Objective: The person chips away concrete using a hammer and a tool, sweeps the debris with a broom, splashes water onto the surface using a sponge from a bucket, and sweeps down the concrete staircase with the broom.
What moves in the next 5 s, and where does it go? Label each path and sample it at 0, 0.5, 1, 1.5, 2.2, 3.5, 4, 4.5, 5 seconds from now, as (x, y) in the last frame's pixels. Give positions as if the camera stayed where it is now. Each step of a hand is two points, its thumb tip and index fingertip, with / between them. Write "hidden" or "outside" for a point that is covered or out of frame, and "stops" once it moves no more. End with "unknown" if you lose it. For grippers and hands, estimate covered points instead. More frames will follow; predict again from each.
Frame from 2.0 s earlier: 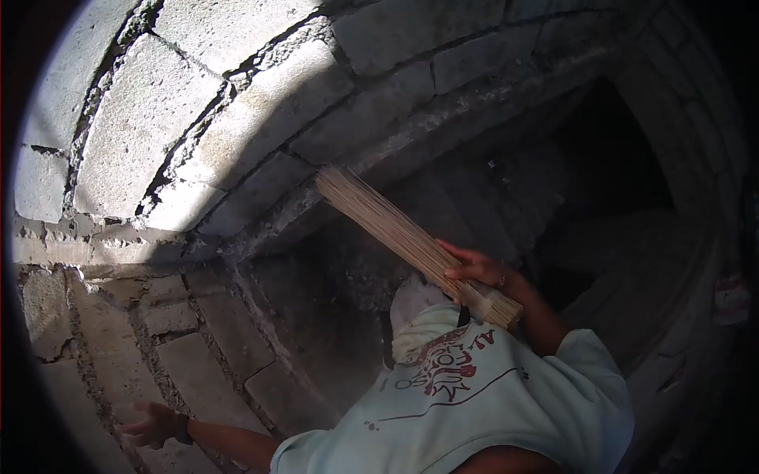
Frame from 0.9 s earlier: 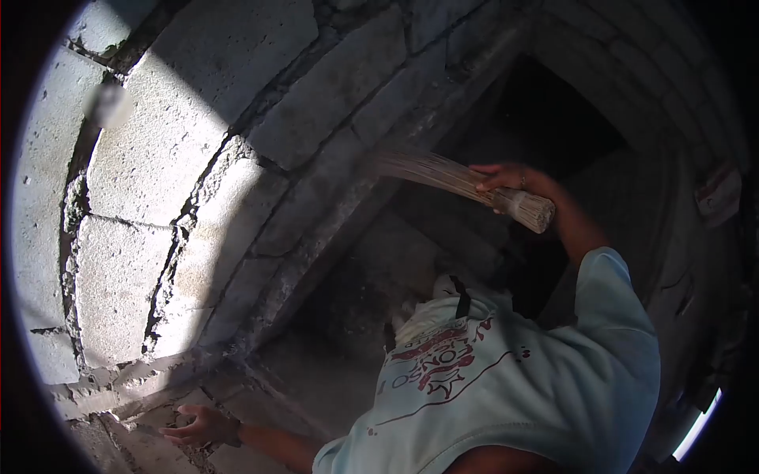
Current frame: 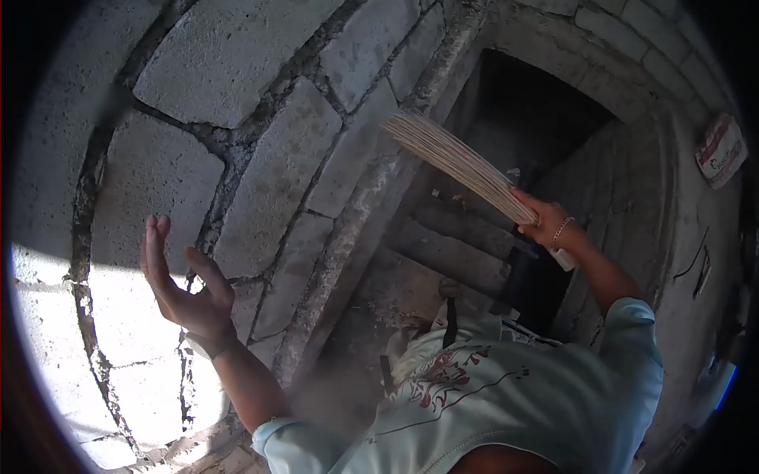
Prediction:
stick broom: (484, 181) (491, 123) (499, 53) (493, 47) (485, 106) (519, 435) (462, 440) (547, 398) (489, 450)
left hand: (185, 248)/(154, 222) (199, 59)/(179, 26) (180, 73)/(158, 48) (176, 73)/(150, 53) (190, 64)/(167, 37) (497, 367)/(516, 356) (503, 308)/(521, 306) (509, 408)/(525, 399) (482, 445)/(497, 441)
right hand: (522, 227)/(515, 186) (533, 143)/(523, 120) (530, 59)/(523, 45) (505, 58)/(513, 52) (483, 121)/(493, 118) (491, 431)/(504, 438) (460, 428)/(454, 434) (535, 396)/(534, 394) (492, 435)/(482, 436)

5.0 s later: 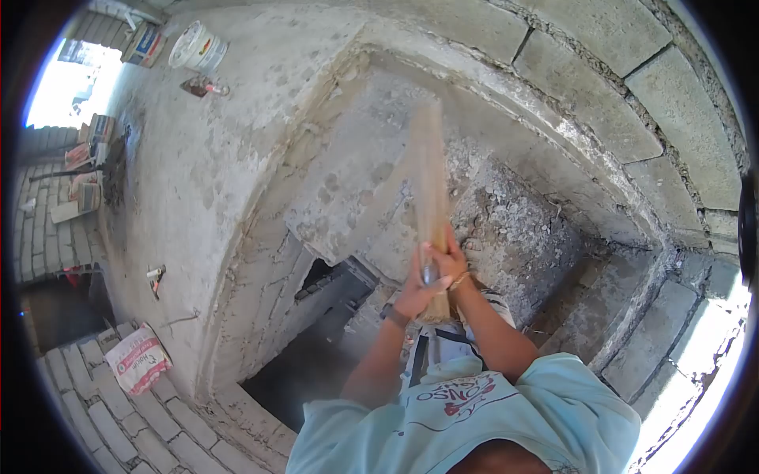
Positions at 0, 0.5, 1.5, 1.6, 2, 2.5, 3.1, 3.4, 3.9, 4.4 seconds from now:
stick broom: (432, 211) (413, 186) (389, 143) (421, 146) (422, 179) (404, 198) (431, 151) (450, 229) (499, 223) (438, 251)
left hand: (448, 276)/(420, 240) (429, 230)/(402, 206) (411, 185)/(386, 161) (422, 180)/(403, 161) (444, 226)/(415, 204) (438, 236)/(409, 214) (446, 182)/(422, 165) (471, 287)/(447, 257) (510, 244)/(494, 236) (454, 259)/(464, 257)
right hand: (427, 244)/(440, 223) (408, 203)/(423, 191) (389, 162)/(395, 157) (408, 158)/(414, 157) (427, 196)/(427, 190) (409, 211)/(414, 196) (420, 159)/(421, 158) (453, 258)/(458, 245) (502, 228)/(500, 225) (442, 263)/(439, 255)

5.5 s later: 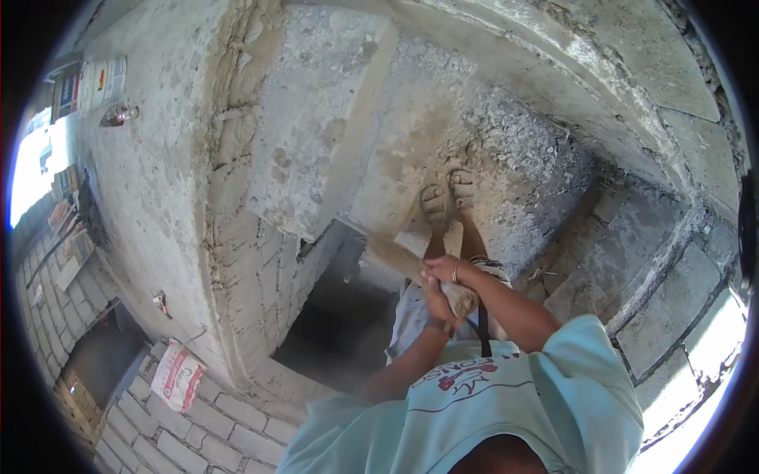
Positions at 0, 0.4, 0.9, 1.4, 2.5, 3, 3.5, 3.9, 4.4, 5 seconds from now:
stick broom: (417, 270) (448, 199) (427, 146) (434, 136) (497, 164) (456, 165) (454, 130) (444, 142) (481, 242) (515, 262)
left hand: (441, 273)/(447, 265) (465, 227)/(454, 214) (443, 177)/(434, 163) (449, 165)/(427, 152) (495, 204)/(485, 183) (463, 172)/(471, 170) (462, 166)/(439, 147) (465, 187)/(442, 164) (474, 286)/(470, 264) (528, 285)/(522, 277)
right hand: (428, 266)/(431, 247) (458, 214)/(464, 197) (438, 157)/(442, 150) (444, 145)/(438, 140) (497, 180)/(499, 171) (450, 166)/(449, 162) (457, 146)/(458, 142) (458, 159)/(455, 152) (473, 263)/(486, 246) (515, 276)/(513, 255)

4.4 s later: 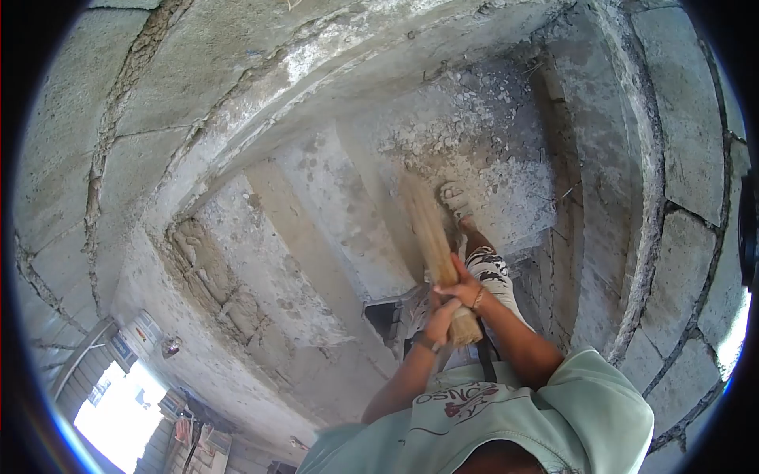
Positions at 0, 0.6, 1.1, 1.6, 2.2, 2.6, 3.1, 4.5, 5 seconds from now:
stick broom: (438, 258) (495, 238) (473, 194) (460, 194) (443, 163) (388, 175) (419, 184) (525, 263) (503, 225)
left hand: (459, 300)/(448, 281) (521, 249)/(514, 244) (480, 193)/(483, 187) (481, 201)/(466, 199) (455, 185)/(447, 180) (419, 207)/(405, 191) (431, 218)/(417, 202) (509, 294)/(506, 267) (502, 252)/(496, 240)
right hand: (437, 285)/(451, 253) (502, 252)/(497, 229) (469, 204)/(464, 199) (465, 206)/(458, 195) (444, 173)/(444, 166) (399, 196)/(403, 183) (417, 204)/(424, 191) (511, 272)/(515, 268) (493, 227)/(496, 224)

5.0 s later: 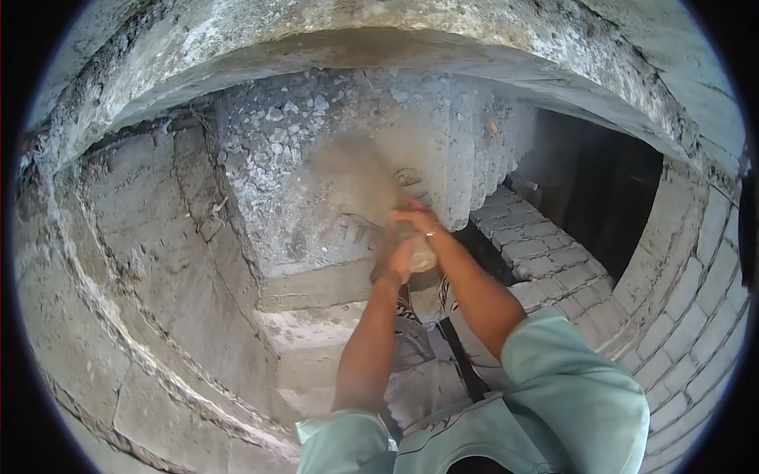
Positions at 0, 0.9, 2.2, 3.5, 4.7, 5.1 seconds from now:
stick broom: (389, 205) (449, 170) (470, 191) (408, 227) (419, 208) (339, 294)
left hand: (412, 241)/(402, 226) (448, 215)/(428, 186) (468, 263)/(467, 242) (444, 263)/(434, 253) (425, 272)/(405, 233) (385, 319)/(367, 309)
right hand: (386, 220)/(392, 199) (435, 192)/(443, 174) (461, 233)/(460, 212) (414, 253)/(409, 224) (410, 233)/(429, 209) (359, 316)/(351, 280)

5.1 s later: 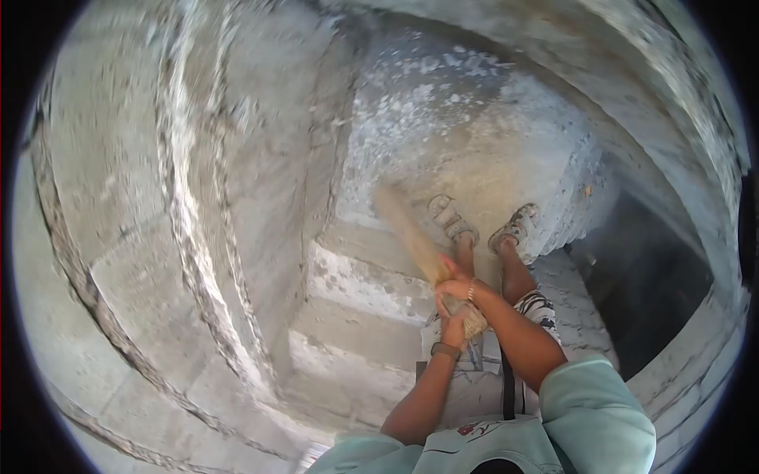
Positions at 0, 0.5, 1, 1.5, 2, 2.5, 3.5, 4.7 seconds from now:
stick broom: (429, 258) (419, 224) (399, 222) (417, 208) (439, 201) (449, 194) (414, 100) (415, 186)
left hand: (467, 301)/(449, 285) (441, 271)/(429, 248) (418, 280)/(399, 254) (444, 269)/(420, 247) (456, 259)/(438, 228) (478, 246)/(453, 222) (451, 265)/(442, 259) (445, 220)/(440, 208)
right hand: (438, 289)/(443, 252) (423, 246)/(429, 214) (401, 254)/(412, 227) (419, 243)/(427, 214) (440, 223)/(454, 204) (457, 222)/(459, 206) (446, 98)/(439, 90) (417, 200)/(423, 182)

